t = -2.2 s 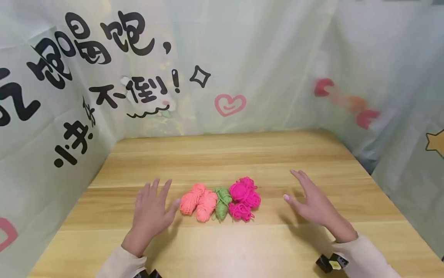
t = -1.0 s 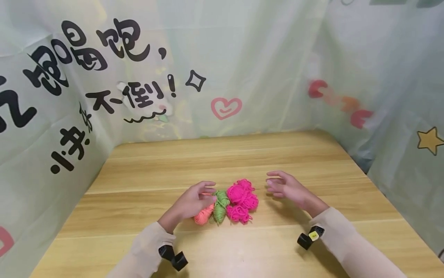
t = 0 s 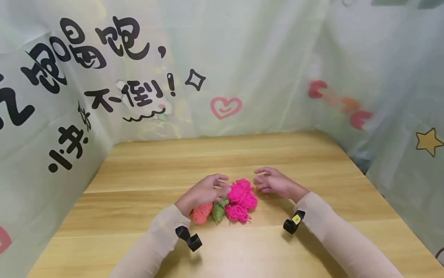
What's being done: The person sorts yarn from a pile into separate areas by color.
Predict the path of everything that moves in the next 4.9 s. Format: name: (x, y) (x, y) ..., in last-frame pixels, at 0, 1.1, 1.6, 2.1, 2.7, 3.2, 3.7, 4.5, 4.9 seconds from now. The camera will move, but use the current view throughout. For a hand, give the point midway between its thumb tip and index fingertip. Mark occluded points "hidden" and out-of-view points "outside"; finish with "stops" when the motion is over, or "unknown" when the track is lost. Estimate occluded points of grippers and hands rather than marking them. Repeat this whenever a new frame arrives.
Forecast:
small magenta yarn ball: (243, 185) (243, 185) (244, 186) (244, 186) (245, 185) (248, 185) (250, 183) (255, 179) (258, 175)
left hand: (234, 186) (238, 188) (240, 194) (240, 195) (241, 196) (241, 197) (244, 195) stops
right hand: (259, 176) (247, 179) (246, 185) (246, 186) (246, 186) (250, 182) (250, 179) (254, 175) (258, 172)

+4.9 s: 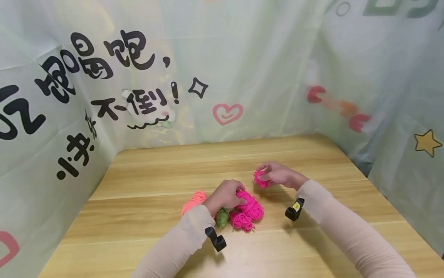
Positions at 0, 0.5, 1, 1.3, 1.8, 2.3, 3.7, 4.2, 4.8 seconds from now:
small magenta yarn ball: (262, 178) (267, 175) (271, 174) (274, 174) (277, 173) (281, 174) (288, 174) (289, 175) (292, 174)
large magenta yarn skein: (248, 205) (249, 205) (250, 203) (249, 201) (249, 198) (250, 195) (254, 182) (256, 178) (261, 177)
left hand: (250, 198) (250, 202) (251, 199) (251, 197) (251, 196) (254, 190) (256, 176) (259, 175) (264, 174)
right hand: (261, 176) (266, 173) (271, 171) (273, 171) (276, 170) (280, 171) (288, 171) (290, 171) (293, 171)

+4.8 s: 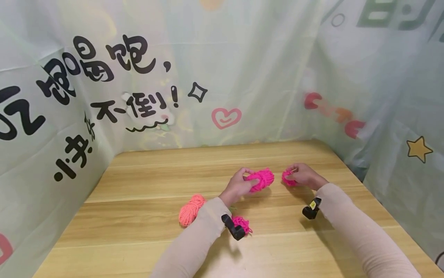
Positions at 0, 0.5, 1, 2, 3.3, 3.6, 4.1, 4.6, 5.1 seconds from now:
large magenta yarn skein: (259, 181) (262, 178) (262, 176) (266, 176) (271, 175) (273, 176) (276, 176) (279, 177) (280, 177)
left hand: (261, 178) (264, 174) (266, 173) (268, 175) (276, 176) (276, 180) (281, 179) (282, 181) (281, 184)

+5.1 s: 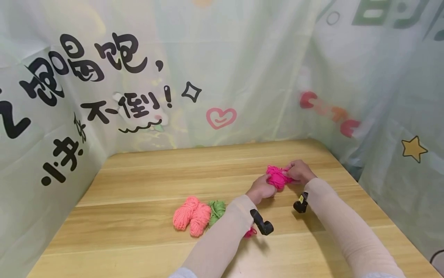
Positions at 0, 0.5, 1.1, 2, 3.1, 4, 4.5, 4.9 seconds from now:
left hand: (277, 184) (276, 184) (275, 184) (265, 179) (243, 182) (222, 192) (207, 196) (194, 202)
right hand: (288, 174) (288, 174) (288, 173) (293, 168) (282, 169) (264, 182) (255, 194) (251, 202)

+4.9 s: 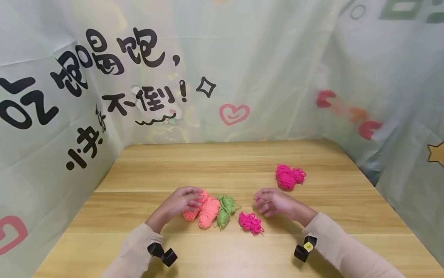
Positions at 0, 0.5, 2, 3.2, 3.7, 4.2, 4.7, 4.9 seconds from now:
loose magenta yarn bundle: (250, 223) (250, 223) (248, 221) (248, 209) (248, 204) (249, 200) (250, 197) (250, 194)
left hand: (204, 195) (205, 197) (207, 205) stops
right hand: (260, 200) (256, 206) (249, 224) (248, 208) (249, 202) (249, 198) (251, 194) (252, 192)

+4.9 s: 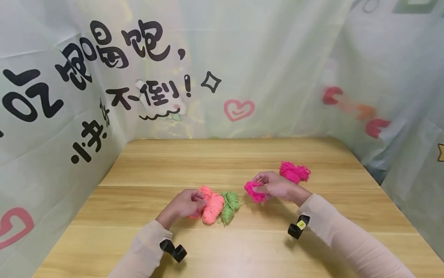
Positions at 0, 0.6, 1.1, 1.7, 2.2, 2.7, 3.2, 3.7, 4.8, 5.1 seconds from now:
loose magenta yarn bundle: (256, 192) (259, 186) (263, 181) (267, 177) (270, 174) (273, 172) (279, 169) (280, 167) (280, 172) (279, 172)
right hand: (256, 189) (259, 183) (263, 178) (267, 174) (270, 171) (274, 169) (279, 166) (282, 164) (281, 169) (280, 171)

